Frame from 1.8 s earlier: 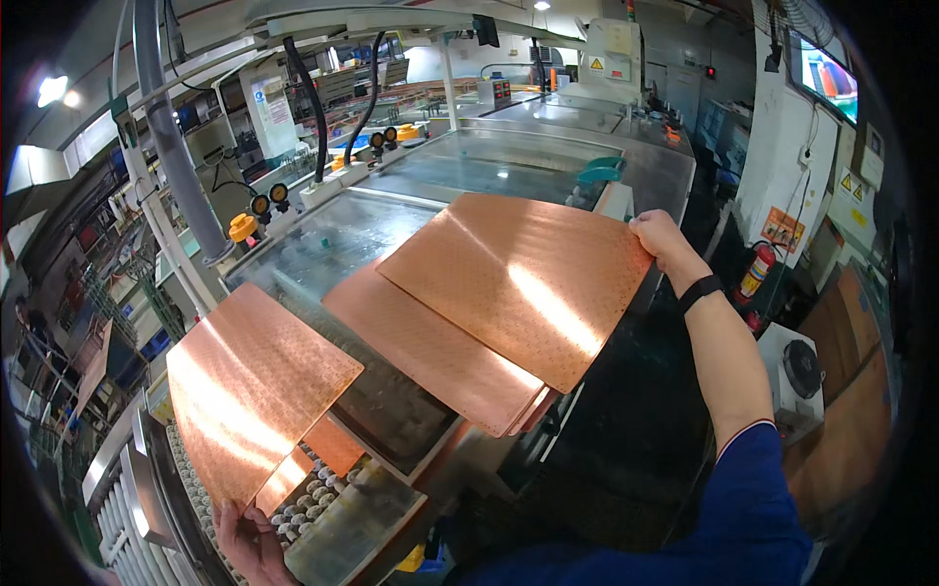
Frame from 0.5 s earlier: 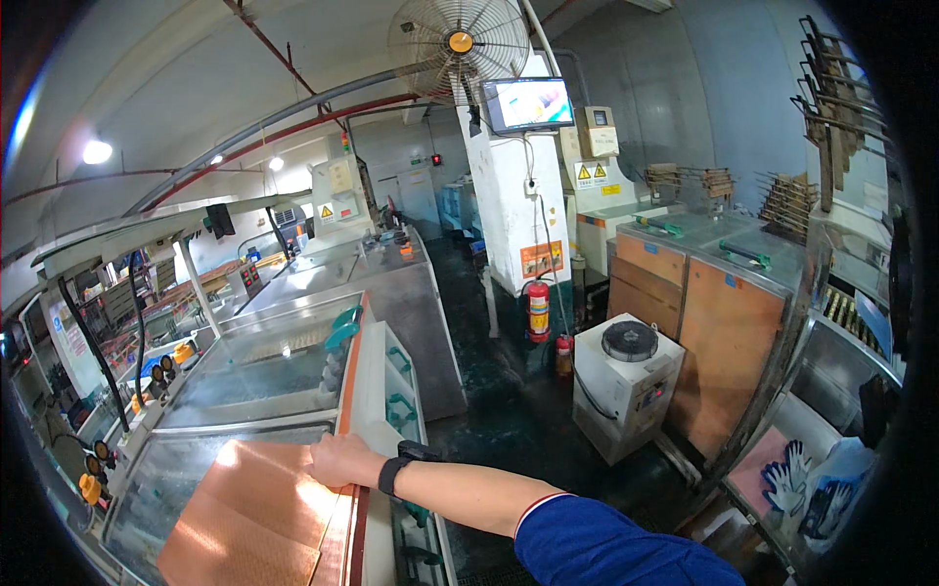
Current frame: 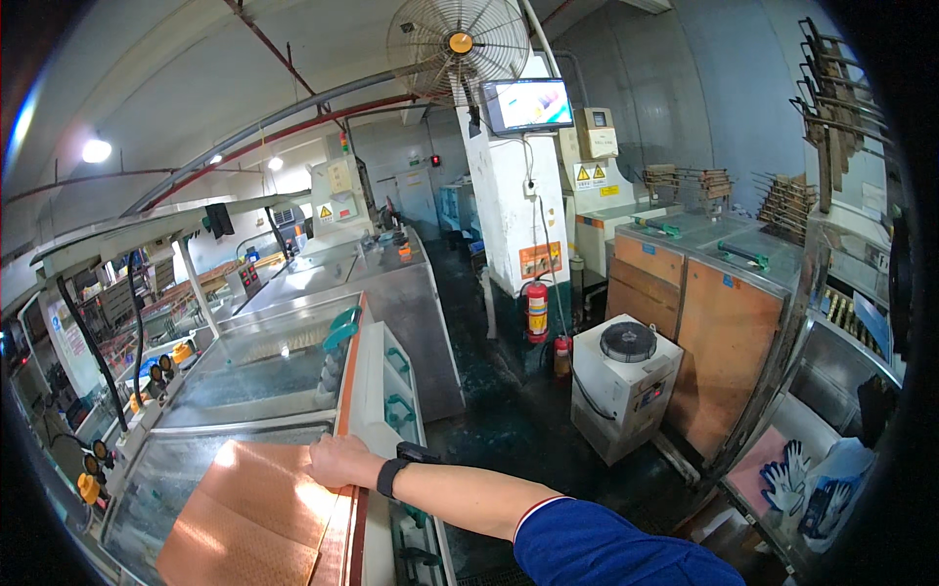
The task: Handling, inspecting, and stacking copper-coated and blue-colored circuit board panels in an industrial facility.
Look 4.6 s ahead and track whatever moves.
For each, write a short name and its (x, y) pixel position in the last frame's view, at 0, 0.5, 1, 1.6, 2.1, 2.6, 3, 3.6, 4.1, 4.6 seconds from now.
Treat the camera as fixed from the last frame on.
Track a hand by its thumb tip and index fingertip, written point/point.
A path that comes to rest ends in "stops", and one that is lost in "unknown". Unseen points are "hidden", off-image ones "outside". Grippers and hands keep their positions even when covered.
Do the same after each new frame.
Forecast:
copper-clad panel: (238, 539) (235, 542) (231, 570) outside outside hidden hidden hidden hidden hidden
copper-clad panel: (279, 476) (280, 480) (296, 471) (290, 478) (281, 477) (277, 510) (282, 509) (276, 509) (273, 524) (247, 557)
stack of copper panels: (336, 535) (335, 541) (360, 550) (381, 534) (382, 524) (382, 537) (386, 540) (380, 537) (369, 549) (361, 570)
right hand: (308, 469)/(324, 459) (308, 470)/(325, 460) (317, 462)/(335, 449) (320, 461)/(338, 448) (317, 458)/(338, 445) (318, 456)/(339, 443) (321, 456)/(342, 444) (318, 456)/(339, 444) (311, 488)/(328, 476) (325, 500)/(329, 460)

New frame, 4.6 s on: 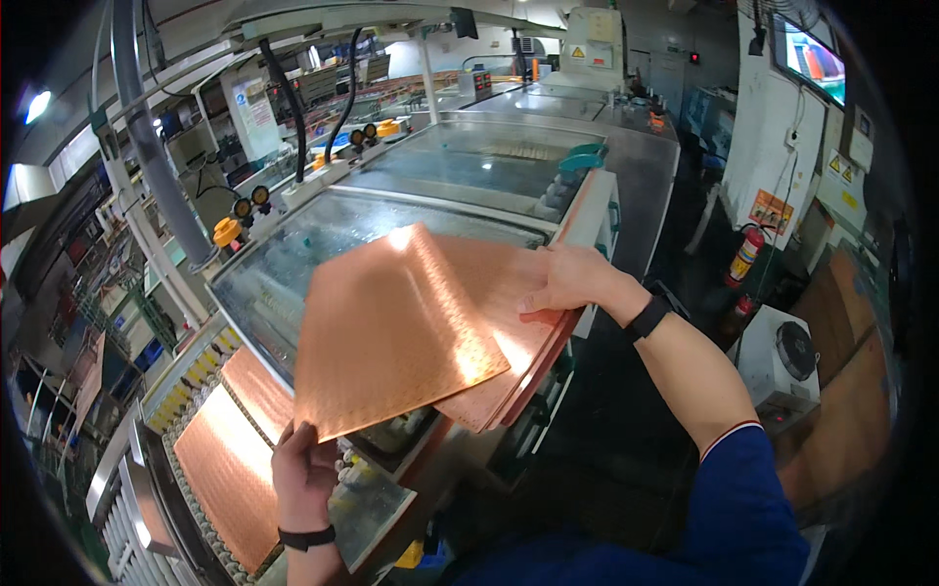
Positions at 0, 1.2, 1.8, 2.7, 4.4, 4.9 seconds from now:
copper-clad panel: (389, 331) (319, 383) (318, 384) (331, 350) hidden hidden
smooth copper-clad panel: (499, 300) (462, 299) (469, 289) (442, 282) (466, 269) (471, 271)
patterned copper panel: hidden (473, 411) (516, 383) (489, 368) (492, 350) (496, 348)
stack of copper panels: (499, 396) (508, 397) (463, 399) (445, 418) hidden hidden
left hand: (307, 428)/(308, 413) (263, 492)/(261, 484) (258, 500)/(257, 484) (292, 489)/(294, 471) unknown
right hand: (518, 306)/(540, 269) (554, 263)/(574, 260) (561, 246)/(581, 245) (524, 271)/(530, 270) (521, 261)/(534, 258) (521, 262)/(534, 259)

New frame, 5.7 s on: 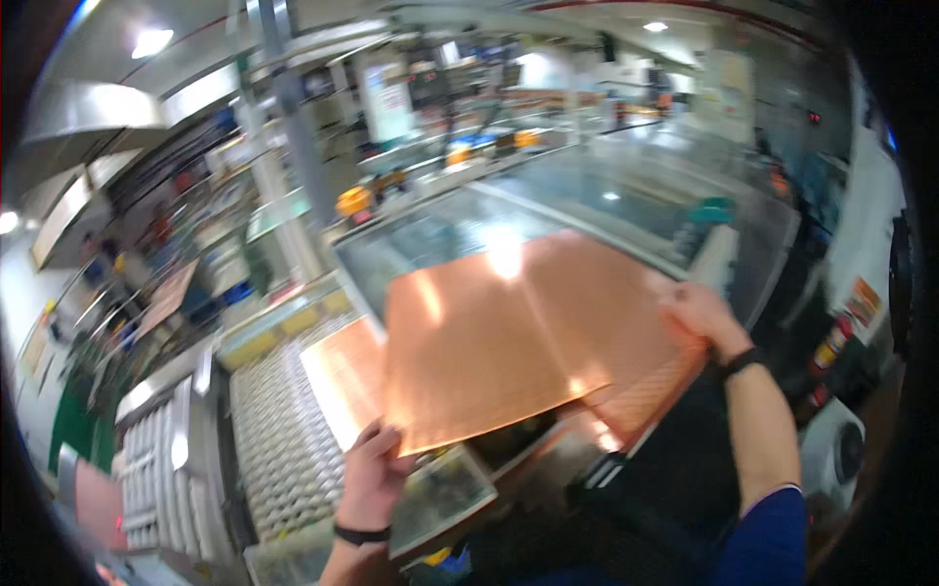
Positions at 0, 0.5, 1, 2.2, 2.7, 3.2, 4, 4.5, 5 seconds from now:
copper-clad panel: (481, 347) (287, 395) (282, 426) (342, 409) stops
smooth copper-clad panel: (616, 305) (565, 309) (565, 311) (546, 322) (569, 335) (575, 328) (518, 321) stops
patterned copper panel: (646, 398) (654, 383) (659, 384) (598, 402) (590, 405) (640, 319) (603, 347) (609, 323) (609, 324)
stack of copper panels: hidden (548, 378) (551, 380) (540, 427) (602, 422) (602, 412) (605, 389) stops
left hand: (397, 433)/(393, 422) (244, 471)/(247, 462) (253, 496)/(254, 489) (389, 413)/(395, 406) (470, 412)/(475, 398) (476, 410)/(485, 399) (384, 423)/(391, 427) stops
right hand: (661, 306)/(670, 309) (656, 300)/(666, 294) (658, 301)/(669, 297) (608, 343)/(619, 340) (653, 312)/(670, 310) (654, 304)/(660, 302) (625, 306)/(636, 312) stops

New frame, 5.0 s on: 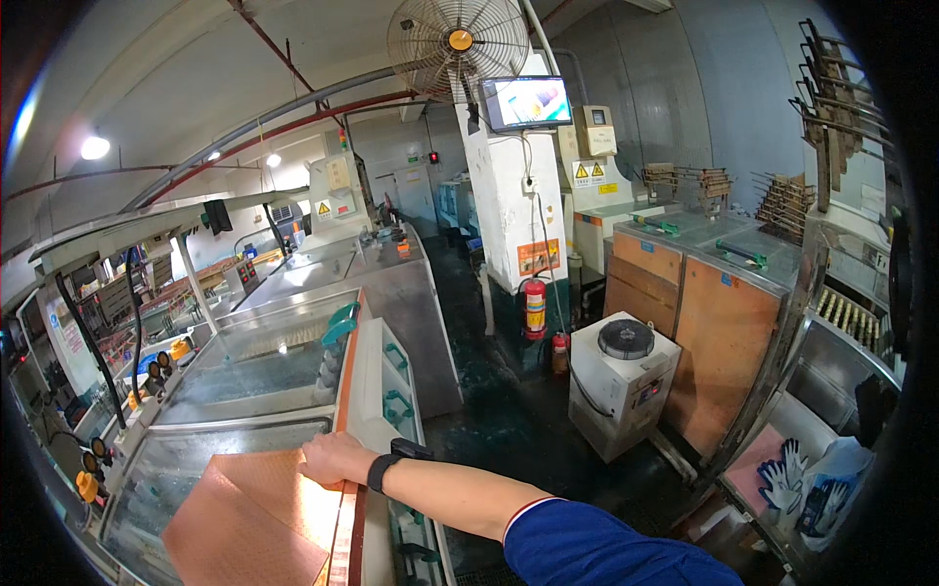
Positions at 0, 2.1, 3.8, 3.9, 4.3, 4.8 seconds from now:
patterned copper panel: (305, 491) (283, 518) (256, 561) (264, 571) outside outside
stack of copper panels: (345, 539) (385, 525) (356, 560) (356, 560) (288, 522) (285, 522)
right hand: (302, 468)/(321, 463) (317, 455)/(331, 445) (304, 499)/(312, 490) (308, 509)/(316, 501) (332, 493)/(346, 477) (326, 482)/(345, 458)

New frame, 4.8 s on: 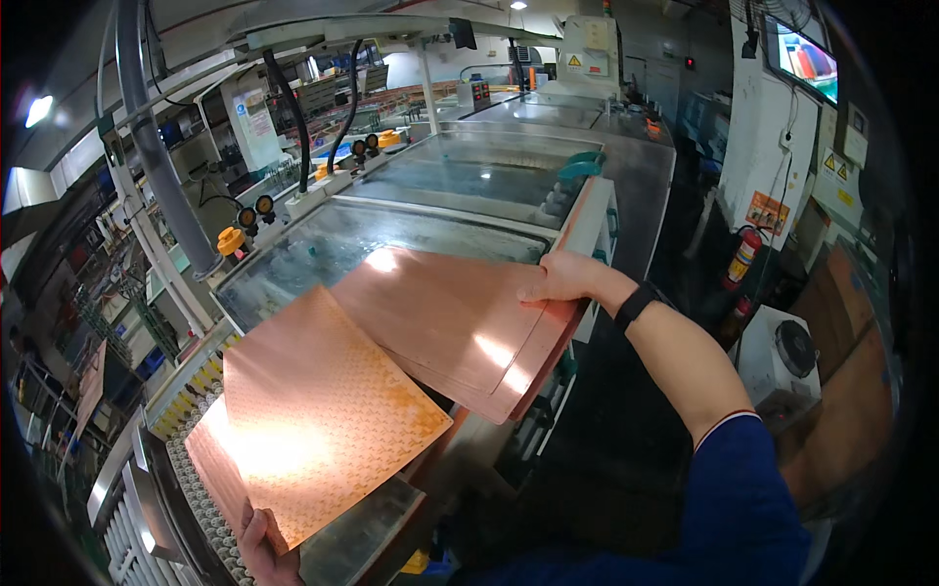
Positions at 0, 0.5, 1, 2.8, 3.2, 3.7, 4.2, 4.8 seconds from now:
patterned copper panel: (320, 410) (308, 405) (355, 385) (379, 356) (265, 428) (212, 489) (213, 496) (220, 482)
stack of copper panels: (458, 318) (466, 316) (489, 304) (499, 311) (437, 324) (436, 326) stops
left hand: (260, 516)/(257, 488) (255, 515)/(253, 482) (308, 505)/(296, 479) (341, 463)/(338, 447) (232, 522)/(231, 510) (213, 561)/(209, 549) (220, 580)/(220, 583) (272, 535)/(243, 528)
right hand: (526, 296)/(551, 284) (550, 280)/(573, 271) (521, 291)/(523, 292) (525, 287)/(550, 284) (522, 288)/(549, 280) (522, 286)/(547, 275) (514, 287)/(537, 273) (523, 286)/(548, 274)

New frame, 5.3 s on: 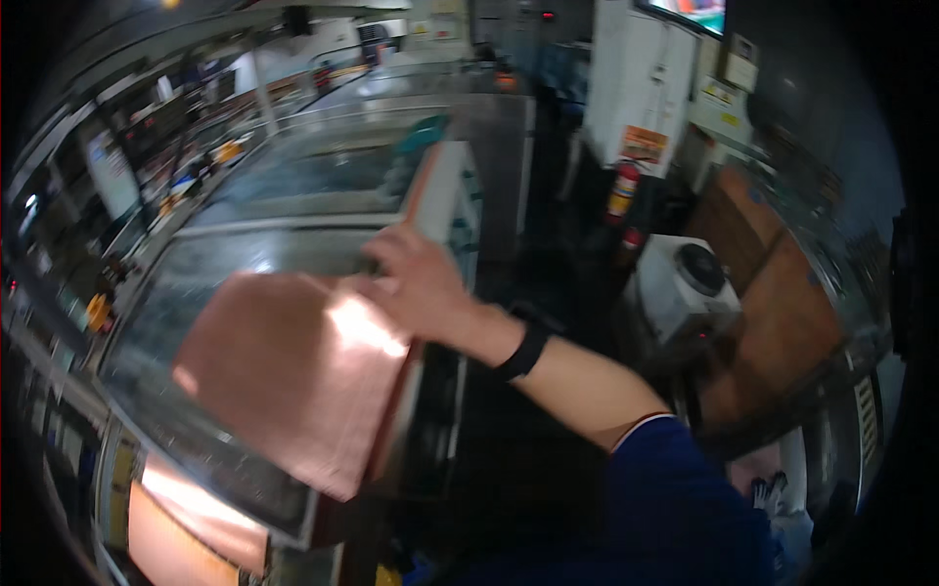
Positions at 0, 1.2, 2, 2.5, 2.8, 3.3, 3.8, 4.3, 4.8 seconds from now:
left hand: outside (544, 243)/(536, 250) (512, 202)/(502, 209) (513, 149)/(507, 154) (521, 128)/(517, 132) (520, 112)/(518, 115) (509, 95)/(508, 98) (501, 82)/(500, 84) (503, 72)/(503, 74)
right hand: (381, 282)/(391, 250) (614, 193)/(615, 198) (545, 126)/(544, 128) (544, 122)/(543, 123) (537, 106)/(536, 108) (549, 102)/(549, 104) (546, 90)/(546, 91) (547, 91)/(548, 92) (544, 84)/(544, 85)

